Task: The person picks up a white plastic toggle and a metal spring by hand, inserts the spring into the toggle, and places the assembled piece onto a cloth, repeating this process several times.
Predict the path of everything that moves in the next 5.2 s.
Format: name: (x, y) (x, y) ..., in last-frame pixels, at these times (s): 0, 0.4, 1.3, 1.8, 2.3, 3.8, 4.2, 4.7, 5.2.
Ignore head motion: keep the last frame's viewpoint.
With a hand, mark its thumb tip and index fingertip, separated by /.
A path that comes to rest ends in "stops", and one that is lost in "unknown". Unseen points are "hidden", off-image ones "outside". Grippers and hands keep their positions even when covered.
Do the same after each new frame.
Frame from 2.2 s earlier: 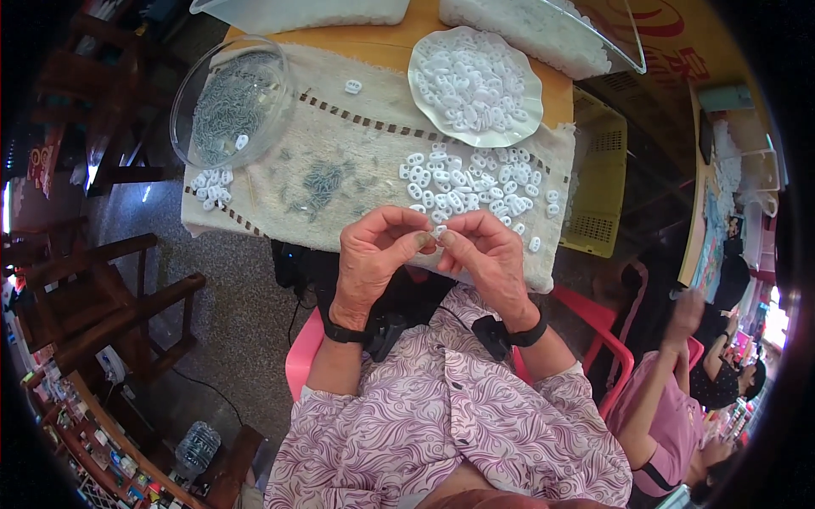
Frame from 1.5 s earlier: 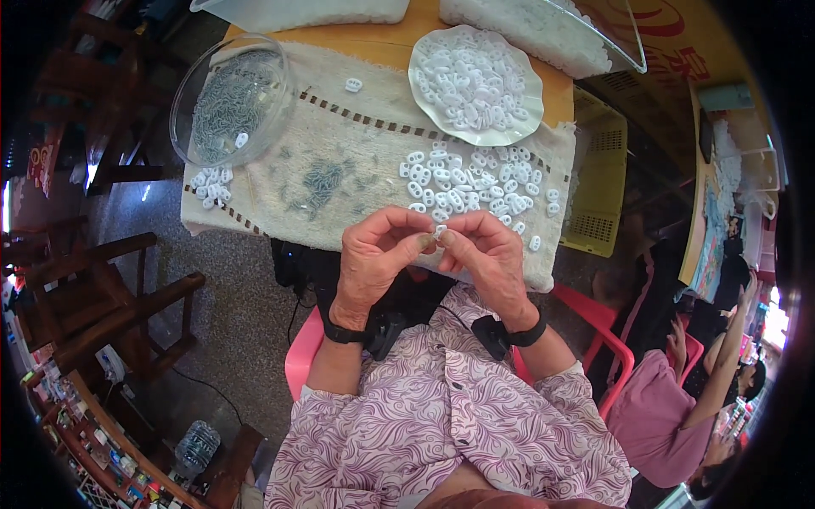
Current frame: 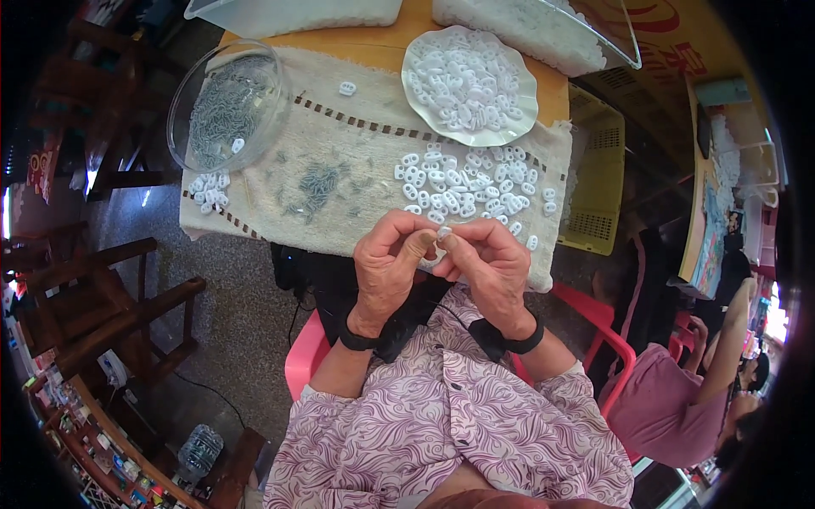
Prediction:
white oval plastic toggle body: (413, 209) (413, 209) (413, 209) (413, 209) (413, 209) (415, 220) (420, 222) (427, 224) (418, 227)
small white plastic toggle plunger: (443, 232) (445, 230) (442, 230) (445, 231) (442, 223) (461, 221) (457, 224) (456, 231) (455, 233)
left hand: (432, 232)/(432, 230) (436, 229)/(432, 234) (430, 227)/(430, 228) (437, 227)/(434, 235) (425, 224)/(430, 225) (411, 227)/(411, 210) (408, 230)/(416, 207) (421, 232)/(426, 202) (402, 223)/(425, 219)
right hand: (451, 241)/(450, 232) (449, 242)/(450, 234) (450, 239)/(448, 228) (451, 239)/(453, 233) (452, 230)/(448, 222) (468, 227)/(466, 220) (463, 231)/(463, 224) (462, 240)/(460, 230) (461, 241)/(460, 232)

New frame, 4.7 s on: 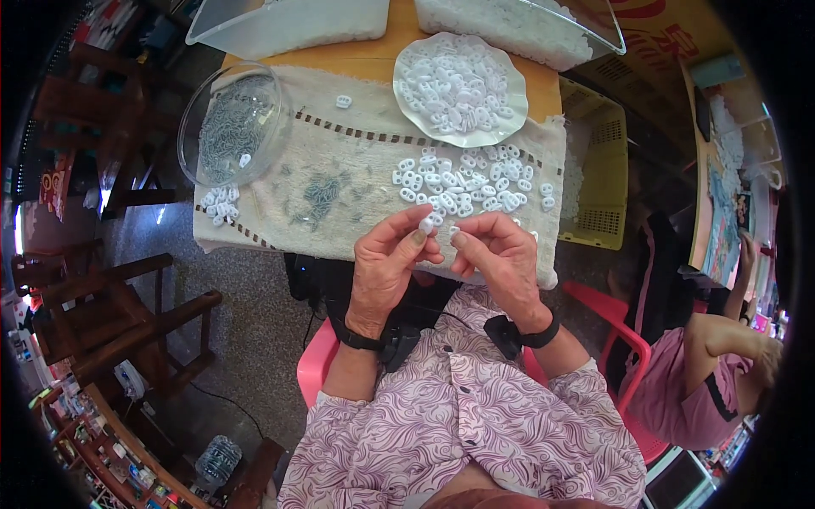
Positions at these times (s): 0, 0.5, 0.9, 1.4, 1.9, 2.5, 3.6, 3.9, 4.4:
white oval plastic toggle body: (427, 225) (418, 229) (422, 228) (430, 228) (432, 230) (438, 233) (439, 240) stops
small white plastic toggle plunger: (455, 230) (453, 233) (450, 234) (449, 232) (448, 233) hidden (448, 240) (446, 240) (447, 247)
left hand: (420, 233)/(424, 204) (402, 225)/(424, 221) (412, 227)/(421, 211) (426, 240)/(430, 211) (433, 244)/(434, 215) (439, 246)/(440, 219) (440, 252)/(443, 228) (438, 252)/(442, 229) (438, 257)/(443, 235)

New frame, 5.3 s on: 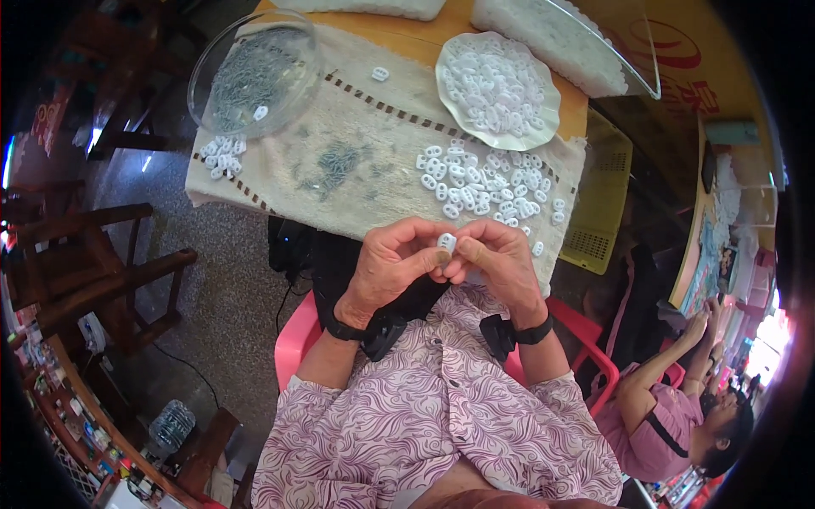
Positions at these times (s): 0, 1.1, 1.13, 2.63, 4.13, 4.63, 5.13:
white oval plastic toggle body: (447, 242) (411, 205) (410, 202) hidden hidden hidden hidden
left hand: (447, 253)/(454, 233) (417, 217)/(421, 193) (416, 215)/(420, 190) (418, 139)/(420, 132) (440, 262)/(440, 258) (421, 255)/(430, 259) (424, 248)/(432, 252)
right hand: (462, 244)/(456, 245) (455, 244)/(453, 244) (455, 244)/(453, 244) (461, 252)/(459, 252) (448, 265)/(449, 263) (443, 267)/(439, 255) (443, 257)/(440, 248)

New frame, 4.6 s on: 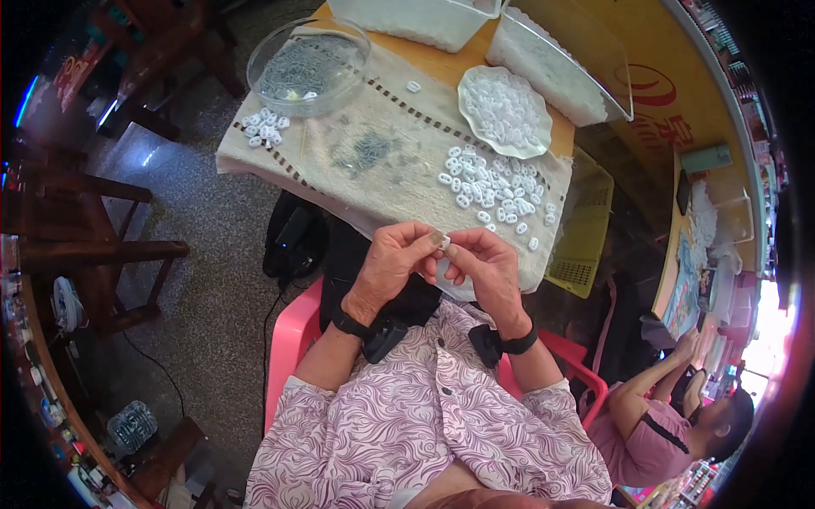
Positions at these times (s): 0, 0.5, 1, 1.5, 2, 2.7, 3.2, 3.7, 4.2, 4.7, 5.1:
small white plastic toggle plunger: (444, 242) (447, 234) (446, 225) (445, 220) (448, 222) (450, 225) (447, 212) stops
small metal spring: hidden hidden hidden hidden hidden (372, 169) (433, 202) (438, 207) stops
left hand: (435, 235)/(441, 241) (438, 230)/(443, 237) (442, 227)/(443, 223) (436, 217)/(437, 223) (370, 181)/(365, 170) (371, 172)/(365, 167) (424, 196)/(434, 203) (432, 200)/(439, 208) stops
right hand: (454, 246)/(449, 239) (454, 239)/(450, 233) (456, 224)/(453, 221) (450, 224)/(448, 219) (452, 227)/(450, 226) (454, 230)/(451, 228) (455, 217)/(450, 214) stops

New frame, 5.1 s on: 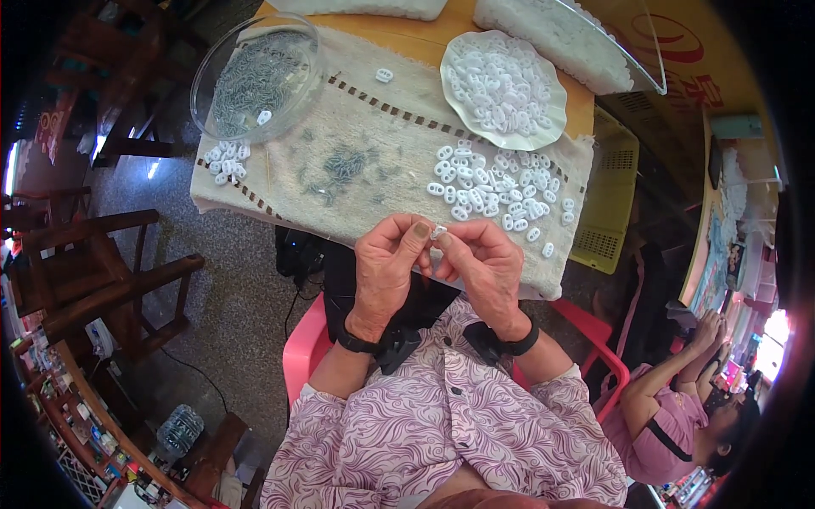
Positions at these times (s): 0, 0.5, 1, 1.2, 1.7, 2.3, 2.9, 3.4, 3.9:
white oval plastic toggle body: (436, 190) (436, 190) (436, 190) (436, 190) (436, 190) (436, 188) (435, 208) (438, 215) (438, 225)
small white plastic toggle plunger: (438, 232) (445, 231) (442, 226) (444, 226) (450, 224) (467, 210) (467, 213) (467, 216) (456, 228)
left hand: (422, 226)/(431, 229) (433, 229)/(435, 233) (427, 224)/(433, 224) (430, 224)/(434, 225) (439, 223)/(442, 227) (432, 200)/(432, 178) (434, 214)/(426, 202) (443, 231)/(443, 199) (442, 241)/(438, 210)
right hand: (447, 237)/(446, 232) (449, 241)/(450, 239) (455, 232)/(450, 227) (454, 233)/(451, 227) (458, 230)/(459, 229) (472, 216)/(471, 212) (475, 219)/(473, 215) (478, 222)/(474, 216) (467, 235)/(464, 230)

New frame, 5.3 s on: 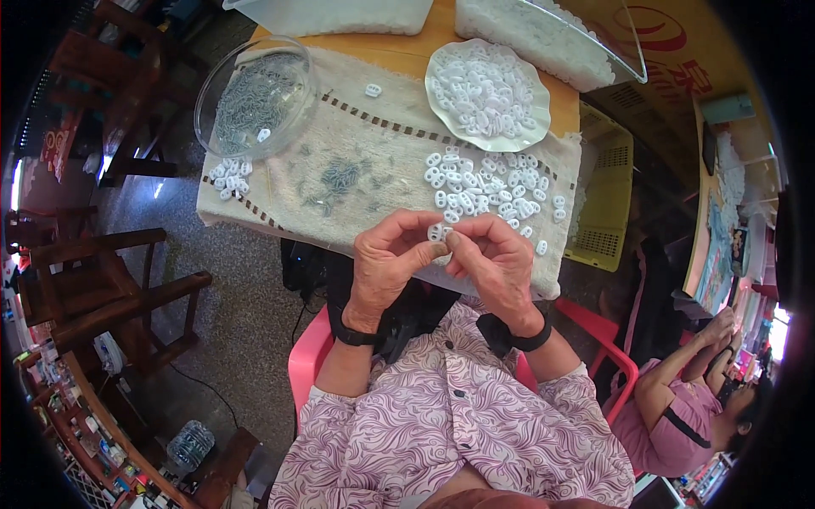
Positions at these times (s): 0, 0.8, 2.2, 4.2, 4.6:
white oval plastic toggle body: (436, 233) (437, 234) (439, 249) (432, 211) (354, 45)
left hand: (442, 248)/(438, 219) (441, 249)/(438, 220) (440, 262)/(444, 239) (436, 224)/(442, 200) (360, 55)/(364, 46)

